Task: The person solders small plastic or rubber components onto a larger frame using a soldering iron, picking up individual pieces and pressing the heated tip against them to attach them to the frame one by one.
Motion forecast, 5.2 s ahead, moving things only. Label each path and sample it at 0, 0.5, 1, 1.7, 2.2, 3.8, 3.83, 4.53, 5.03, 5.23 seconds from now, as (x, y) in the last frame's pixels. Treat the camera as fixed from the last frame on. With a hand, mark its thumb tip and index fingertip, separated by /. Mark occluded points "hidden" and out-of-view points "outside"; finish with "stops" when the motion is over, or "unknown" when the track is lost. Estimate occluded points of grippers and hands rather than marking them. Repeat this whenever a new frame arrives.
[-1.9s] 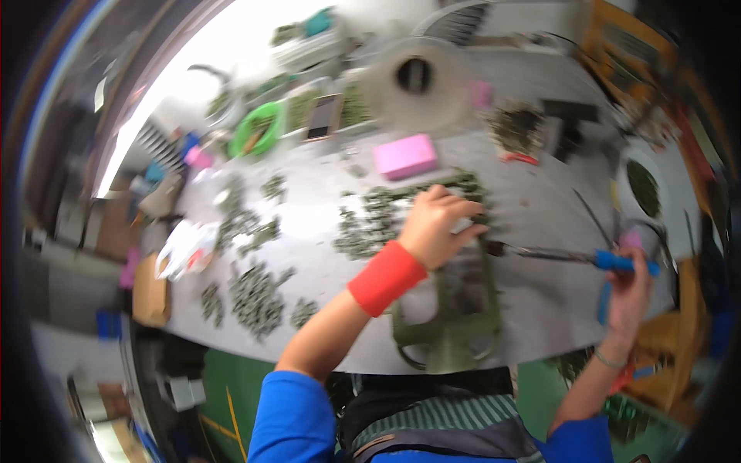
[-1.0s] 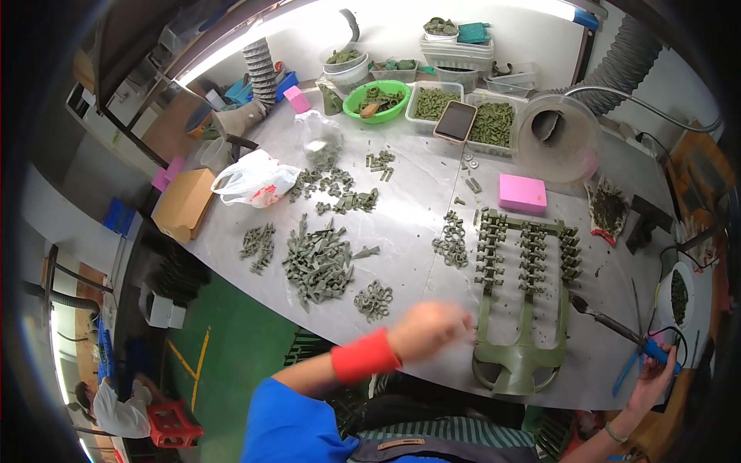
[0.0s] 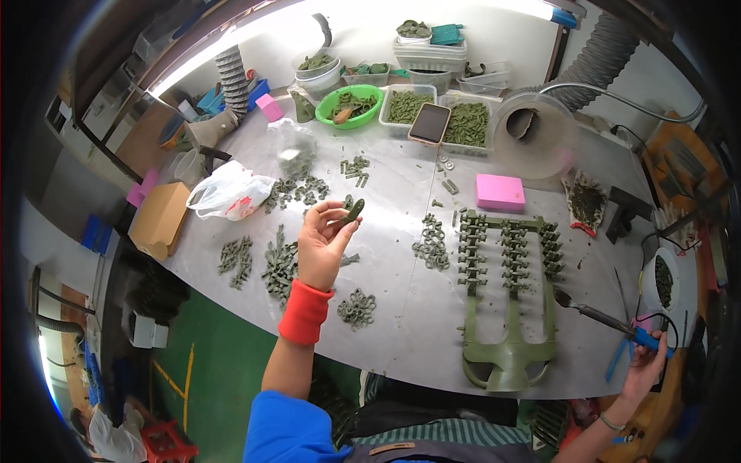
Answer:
blue-handled soldering iron: (619, 325) (618, 328) (619, 332) (611, 325) (604, 314) (610, 331) (611, 332) (607, 338) (591, 338) (595, 338)
curved green blade-shaped piece: (353, 211) (378, 212) (384, 214) (545, 279) (555, 279) stops
rounded green piece with stub: hidden hidden hidden hidden hidden (347, 213) (347, 213) (396, 245) (451, 285) (438, 285)
left hand: (354, 225)/(341, 205) (367, 227)/(349, 192) (370, 225)/(369, 203) (540, 284)/(543, 276) (549, 282)/(553, 273) (352, 212)/(345, 206) (356, 212)/(347, 205) (397, 252)/(398, 239) (443, 292)/(449, 281) (431, 294)/(434, 282)
right hand: (664, 337)/(657, 335) (665, 340)/(656, 340) (665, 345)/(658, 344) (652, 337)/(642, 335) (641, 324)/(632, 321) (658, 339)/(649, 339) (658, 339)/(649, 339) (656, 344)/(646, 345) (644, 343)/(632, 345) (647, 343)/(636, 345)

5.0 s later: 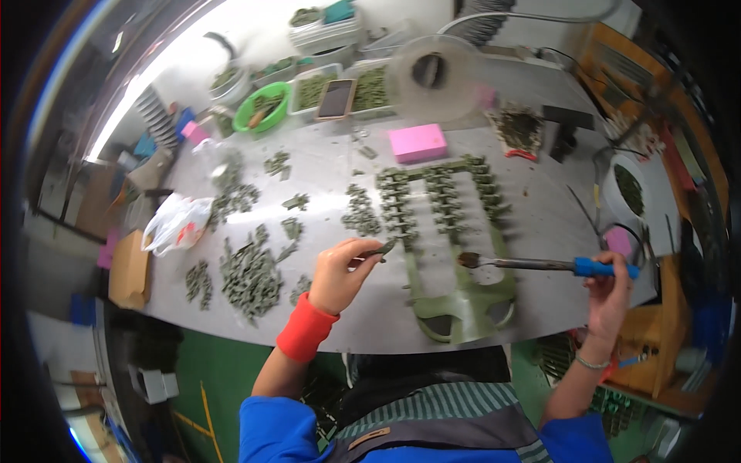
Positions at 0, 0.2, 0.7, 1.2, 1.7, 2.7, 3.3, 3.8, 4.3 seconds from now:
blue-handled soldering iron: (556, 265) (562, 263) (582, 256) (587, 251) (589, 249) (594, 245) (596, 245) (592, 248) (588, 248)
rounded green piece with stub: (384, 248) (373, 251) (327, 245) stops
small green spike pieces: hidden hidden hidden hidden hidden (199, 268) (213, 253) (226, 244) (227, 243)
left hand: (378, 257)/(380, 244) (367, 262)/(367, 249) (328, 248)/(323, 236) (261, 272)/(255, 265) (257, 275)/(253, 274) (208, 262)/(200, 262) (212, 255)/(211, 254) (224, 252)/(222, 243) (229, 251)/(223, 237)
right hand: (620, 256)/(606, 262) (624, 255)/(612, 260) (639, 259)/(629, 258) (646, 261)/(638, 257) stops

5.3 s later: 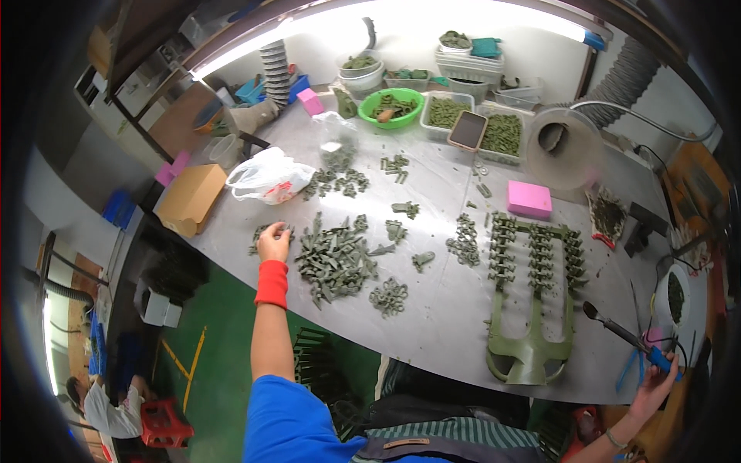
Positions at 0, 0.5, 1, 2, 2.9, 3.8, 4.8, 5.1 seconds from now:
blue-handled soldering iron: (632, 338) (634, 341) (631, 339) (628, 346) (620, 341) (612, 341) (605, 340) (605, 340)
pointed green piece: hidden hidden hidden hidden (379, 261) (423, 278) (439, 288) (441, 289)
left hand: (288, 232)/(283, 225) (380, 254)/(379, 251) (424, 262)/(420, 252) (438, 310)/(436, 304) (383, 268)/(377, 257) (413, 279)/(419, 272) (422, 291)/(429, 285) (423, 288)/(431, 284)
right hand: (675, 362)/(671, 356) (676, 356)/(669, 355) (673, 358)/(668, 354) (670, 362)/(662, 360) (667, 353)/(661, 351) (662, 347)/(652, 349) stops

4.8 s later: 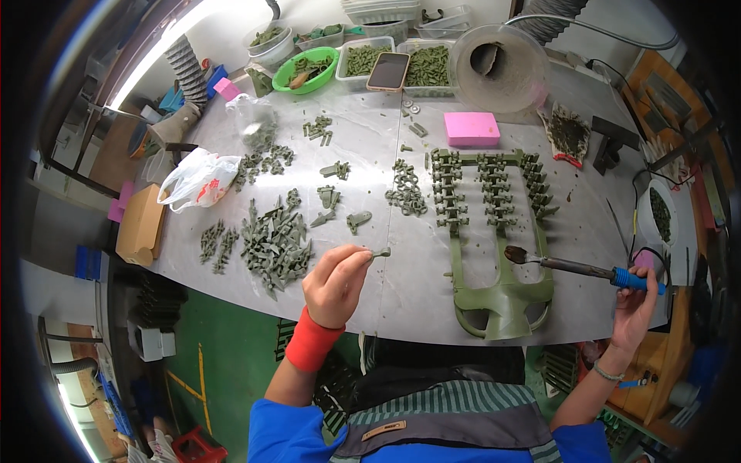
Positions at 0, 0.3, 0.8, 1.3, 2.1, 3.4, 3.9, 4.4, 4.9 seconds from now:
blue-handled soldering iron: (591, 271) (590, 271) (590, 270) (586, 270) (585, 271) (582, 273) (573, 274) (551, 271) (540, 262)
pointed green piece: (380, 253) (382, 254) (382, 253) (384, 253) (395, 260) (401, 263) (408, 258) (452, 236) (460, 240)
left hand: (363, 260)/(366, 254) (362, 258)/(367, 252) (365, 261)/(370, 247) (379, 261)/(382, 251) (385, 261)/(392, 252) (391, 277)/(394, 258) (403, 263)/(400, 256) (440, 241)/(443, 233) (445, 240)/(450, 231)
right hand: (652, 272)/(642, 274) (652, 271)/(642, 274) (652, 271)/(641, 273) (649, 267)/(638, 272) (646, 266)/(634, 272) (645, 267)/(633, 272) (640, 268)/(627, 272) (615, 268)/(603, 269) (599, 263)/(585, 263)

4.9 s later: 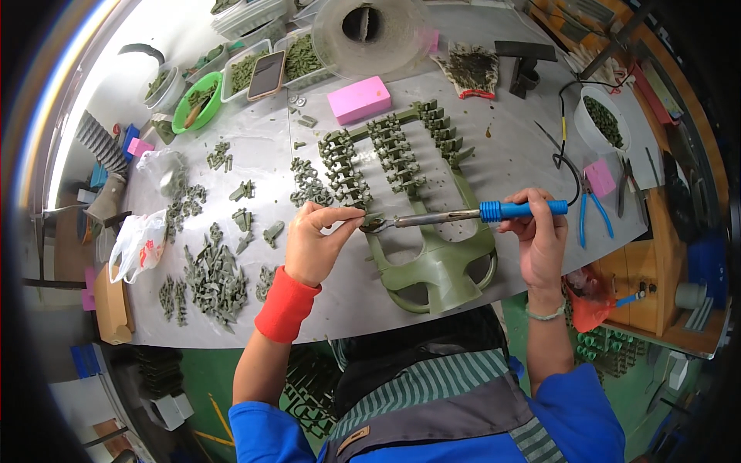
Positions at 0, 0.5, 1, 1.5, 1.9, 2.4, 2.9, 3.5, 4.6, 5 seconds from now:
blue-handled soldering iron: (465, 214) (485, 226) (476, 235) (489, 228) (490, 227) (494, 227) (492, 223) (489, 223) (522, 210) (528, 205)
pointed green piece: hidden hidden hidden hidden (279, 231) (319, 275) stops
pointed green piece: hidden hidden hidden hidden hidden (317, 248) (300, 242) (335, 246) (291, 263) (291, 263)
left hand: (357, 224)/(359, 213) (361, 221)/(359, 210) (232, 253)/(225, 251) (248, 254)/(240, 252) (280, 246)/(276, 230) (312, 261)/(309, 254) (298, 251)/(291, 248) (327, 255)/(327, 243) (252, 265)/(245, 261) (251, 264)/(246, 263)
right hand: (536, 194)/(520, 198) (561, 198)/(545, 203) (550, 195)/(538, 205) (566, 195)/(554, 202) (567, 197)/(553, 205) (569, 198)/(555, 205) (568, 193)/(555, 202) (566, 192)/(553, 202) (594, 190)/(582, 198) (601, 185)/(588, 195)

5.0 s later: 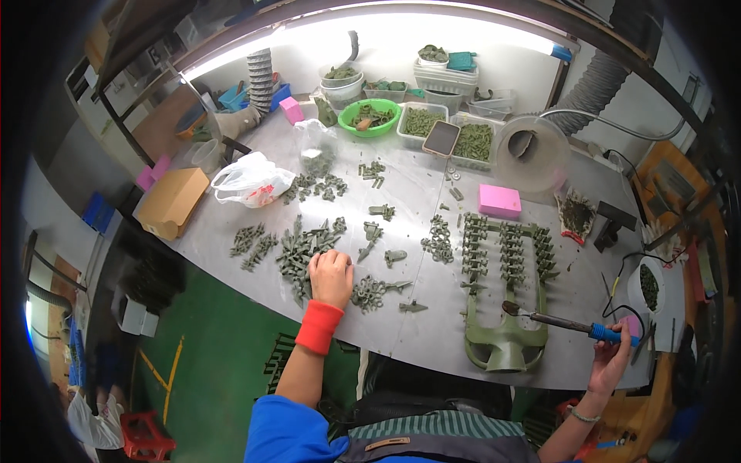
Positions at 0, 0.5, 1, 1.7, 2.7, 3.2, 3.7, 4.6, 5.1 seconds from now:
blue-handled soldering iron: (577, 326) (576, 331) (614, 290) (640, 228) (611, 218) stops
white plastic bag with red print: (252, 181) (252, 181) (252, 181) (252, 181) (250, 180) (260, 193) (263, 196) (258, 194) (251, 193)
left hand: (351, 268)/(348, 264) (348, 269)/(346, 266) (335, 269)/(332, 266) (359, 258)/(357, 256) (290, 198)/(279, 185) (311, 210)/(296, 192) (304, 219)/(289, 209) (291, 213)/(283, 199) (276, 209)/(269, 205)
right hand: (630, 325)/(619, 330) (629, 330)/(618, 334) (653, 310)/(645, 308) (667, 238)/(663, 239) (640, 253)/(634, 263) (603, 245)/(600, 258) (590, 254)/(587, 265) (605, 300)/(599, 311) (604, 297)/(599, 310)

